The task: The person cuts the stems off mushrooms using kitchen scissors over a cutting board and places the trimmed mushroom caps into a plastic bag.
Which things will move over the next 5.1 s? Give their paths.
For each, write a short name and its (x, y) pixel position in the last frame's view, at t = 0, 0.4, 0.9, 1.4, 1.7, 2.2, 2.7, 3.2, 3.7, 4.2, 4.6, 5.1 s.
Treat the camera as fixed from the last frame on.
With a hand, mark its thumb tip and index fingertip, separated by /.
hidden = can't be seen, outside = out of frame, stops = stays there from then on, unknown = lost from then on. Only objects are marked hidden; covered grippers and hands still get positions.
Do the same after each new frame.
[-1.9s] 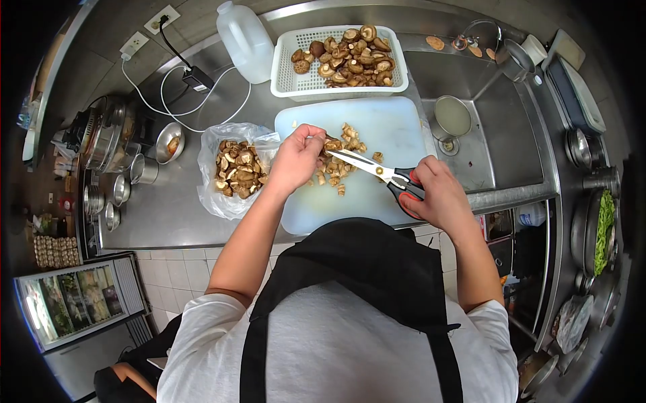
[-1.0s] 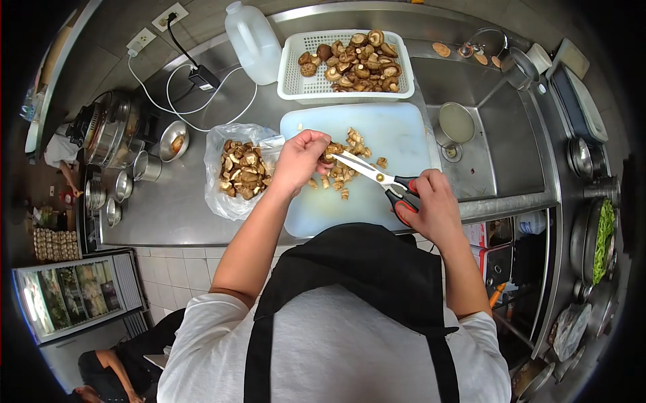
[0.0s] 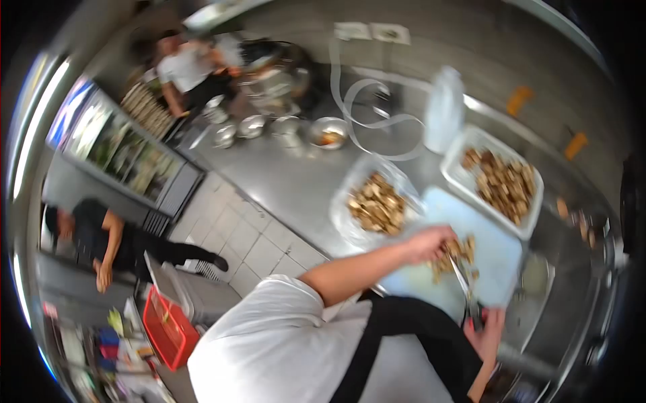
kitchen scissors with black and red handles: (467, 292) (463, 288) (459, 285) (457, 282) (458, 283) (456, 281) (452, 283) (469, 285) (462, 283) (413, 252) (397, 243) (435, 255)
brown shiitake mushroom: (448, 247) (446, 229) (450, 231) (451, 224) (457, 226) (453, 228) (450, 230) (436, 241) (431, 216) (392, 207) (377, 205) (370, 200)
left hand: (452, 237)/(457, 242) (444, 220)/(451, 215) (449, 218)/(457, 216) (446, 228)/(451, 210) (452, 242)/(459, 217) (449, 243)/(455, 220) (446, 239)/(445, 227) (439, 236)/(435, 222) (429, 215)/(423, 208) (386, 210)/(382, 205) (375, 207)/(372, 204) (372, 201)/(371, 194)
right hand: (472, 323)/(484, 314) (460, 319)/(472, 311) (450, 313)/(471, 303) (446, 309)/(457, 306) (447, 307)/(456, 305) (445, 306)/(451, 304) (444, 307)/(444, 305) (457, 311)/(474, 311) (451, 315)/(465, 302) (410, 280)/(416, 275) (395, 257)/(399, 268) (428, 275)/(433, 282)

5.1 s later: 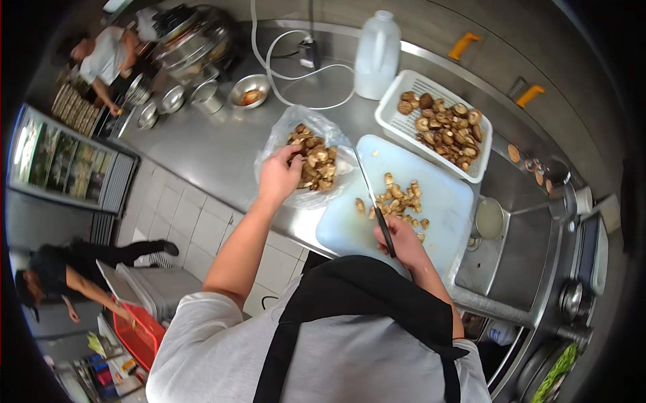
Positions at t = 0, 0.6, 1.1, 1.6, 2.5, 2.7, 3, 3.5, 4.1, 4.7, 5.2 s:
kitchen scissors with black and red handles: (376, 209) (481, 267) (493, 281) (475, 289) (425, 232) (408, 230) (416, 230) (428, 230) (428, 228) (434, 231) (435, 231)
brown shiitake mushroom: (405, 107) (405, 107) (412, 104) (405, 125) (389, 173) (375, 161) (369, 157) (373, 162) (373, 171) (375, 179) (377, 183)
left hand: (299, 157)/(297, 149) (519, 367)/(527, 353) (428, 116)/(431, 108) (418, 108)/(416, 105) (385, 170)/(388, 158) (377, 166)/(377, 149) (369, 159)/(378, 152) (383, 168)/(385, 157) (388, 166)/(395, 167) (393, 169)/(404, 175) (398, 171)/(405, 184)
right hand: (372, 231)/(379, 237) (461, 292)/(453, 282) (461, 290)/(467, 284) (458, 294)/(458, 286) (418, 259)/(426, 254) (414, 262)/(426, 258) (419, 265)/(439, 256) (439, 264)/(457, 251) (439, 264)/(453, 253) (444, 266)/(464, 253) (447, 266)/(463, 256)

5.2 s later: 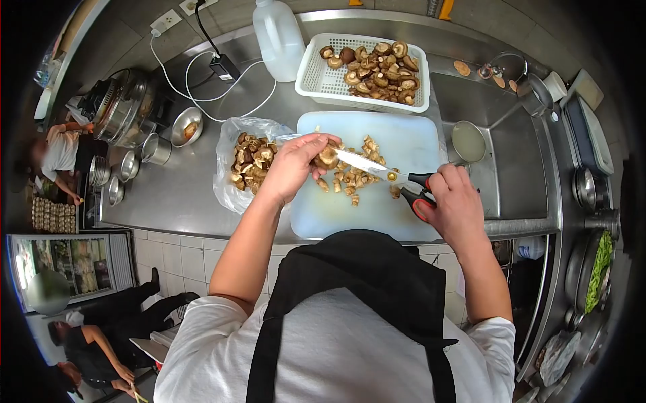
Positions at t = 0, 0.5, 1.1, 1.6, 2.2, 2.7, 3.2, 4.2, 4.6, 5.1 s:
kitchen scissors with black and red handles: (394, 176) (387, 185) (394, 180) (391, 190) (378, 186) (377, 189) (393, 180) (292, 185) (278, 182) (358, 183)
brown shiitake mushroom: (326, 155) (319, 156) (321, 162) (310, 151) (328, 157) (339, 151) (322, 159) (249, 161) (243, 164) hidden
left hand: (323, 135)/(339, 144) (306, 128)/(336, 146) (312, 121)/(340, 158) (297, 125)/(327, 142) (311, 121)/(345, 152) (324, 131)/(351, 141) (321, 158)/(326, 147) (245, 164)/(241, 161) (241, 163)/(239, 161) (236, 154)/(232, 143)
right hand: (424, 207)/(435, 189) (413, 215)/(425, 195) (426, 205)/(436, 186) (409, 218)/(425, 197) (387, 216)/(405, 202) (397, 203)/(388, 222) (398, 211)/(411, 208) (295, 207)/(315, 204) (279, 195)/(296, 206) (363, 208)/(378, 211)

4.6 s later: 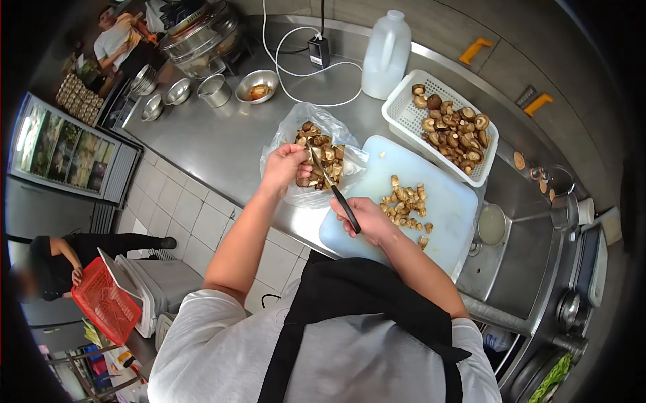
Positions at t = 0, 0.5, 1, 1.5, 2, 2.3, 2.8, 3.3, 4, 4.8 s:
kitchen scissors with black and red handles: (335, 189) (402, 224) (441, 258) (472, 266) (445, 242) (435, 243) (406, 234) (423, 229) (427, 231) (421, 235)
brown shiitake mushroom: (419, 90) (419, 90) (419, 90) (420, 91) (422, 84) (416, 154) (372, 173) (382, 174) (384, 175) (379, 183)
left hand: (306, 152)/(304, 149) (303, 140)/(303, 128) (323, 135)/(320, 129) (427, 95)/(426, 91) (425, 93)/(428, 85) (415, 147)/(416, 140) (363, 168)/(366, 161) (381, 171)/(384, 164) (392, 164)/(397, 168) (390, 169)/(395, 179)
right hand: (332, 202)/(340, 218) (397, 247)/(406, 256) (426, 275)/(432, 283) (448, 286)/(462, 278) (439, 274)/(447, 270) (421, 263)/(430, 260) (404, 266)/(426, 256) (424, 262)/(446, 251) (435, 265)/(452, 254) (425, 267)/(442, 256)

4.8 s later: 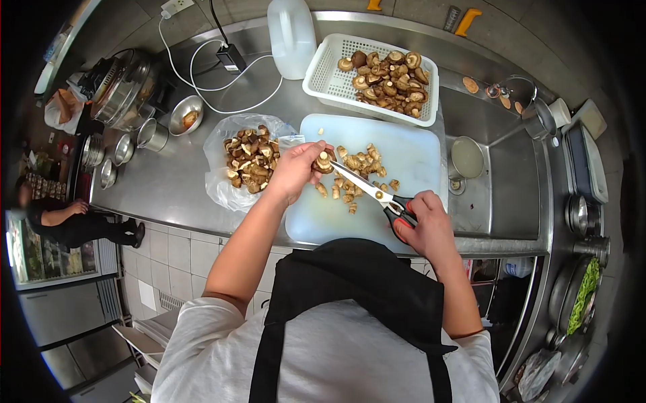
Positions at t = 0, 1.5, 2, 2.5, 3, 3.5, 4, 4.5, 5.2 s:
kitchen scissors with black and red handles: (382, 196) (379, 205) (378, 203) (397, 204) (399, 199) (325, 199) (295, 196) (285, 190) (410, 201)
brown shiitake mushroom: (323, 160) (344, 158) (346, 159) (324, 161) (324, 172) (266, 156) (253, 166) (250, 168) hidden
left hand: (321, 144)/(332, 151) (340, 165)/(338, 149) (339, 165)/(341, 146) (327, 166)/(329, 145) (323, 168)/(320, 155) (263, 159)/(252, 151) (248, 168)/(241, 167) (249, 167)/(243, 166) (263, 162)/(261, 149)
right hand: (399, 228)/(412, 211) (400, 220)/(387, 238) (403, 215)/(391, 238) (414, 227)/(404, 239) (400, 232)/(421, 217) (331, 229)/(345, 222) (299, 221)/(317, 220) (289, 204)/(309, 215) (407, 230)/(420, 232)

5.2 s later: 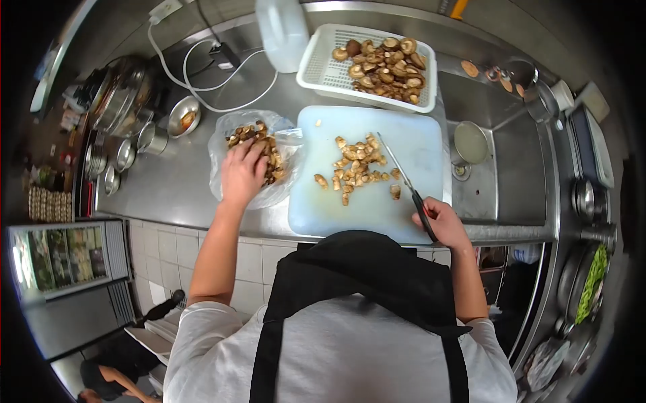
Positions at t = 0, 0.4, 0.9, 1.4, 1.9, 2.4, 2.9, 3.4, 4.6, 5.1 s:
kitchen scissors with black and red handles: (412, 189) (428, 203) (442, 213) (404, 178) (390, 177) (389, 180) (391, 179) (388, 181) (398, 191) (395, 186)
brown shiitake mushroom: hidden hidden (390, 76) (352, 106) (330, 135) (332, 143) (332, 143) (330, 153) (329, 155) (315, 139)
left hand: (260, 158)/(258, 145) (304, 115)/(301, 104) (394, 96)/(385, 90) (343, 98)/(347, 100) (325, 129)/(323, 130) (325, 133)/(327, 136) (324, 131)/(328, 136) (332, 130)/(331, 145) (324, 154)/(323, 148) (309, 140)/(303, 135)
right hand: (410, 219)/(423, 221) (422, 231)/(436, 236) (424, 238)/(434, 232) (408, 211)/(426, 202) (412, 208)/(425, 190) (410, 212)/(423, 195) (410, 211)/(425, 195) (410, 212)/(423, 197) (402, 209)/(403, 220) (400, 220)/(417, 203)

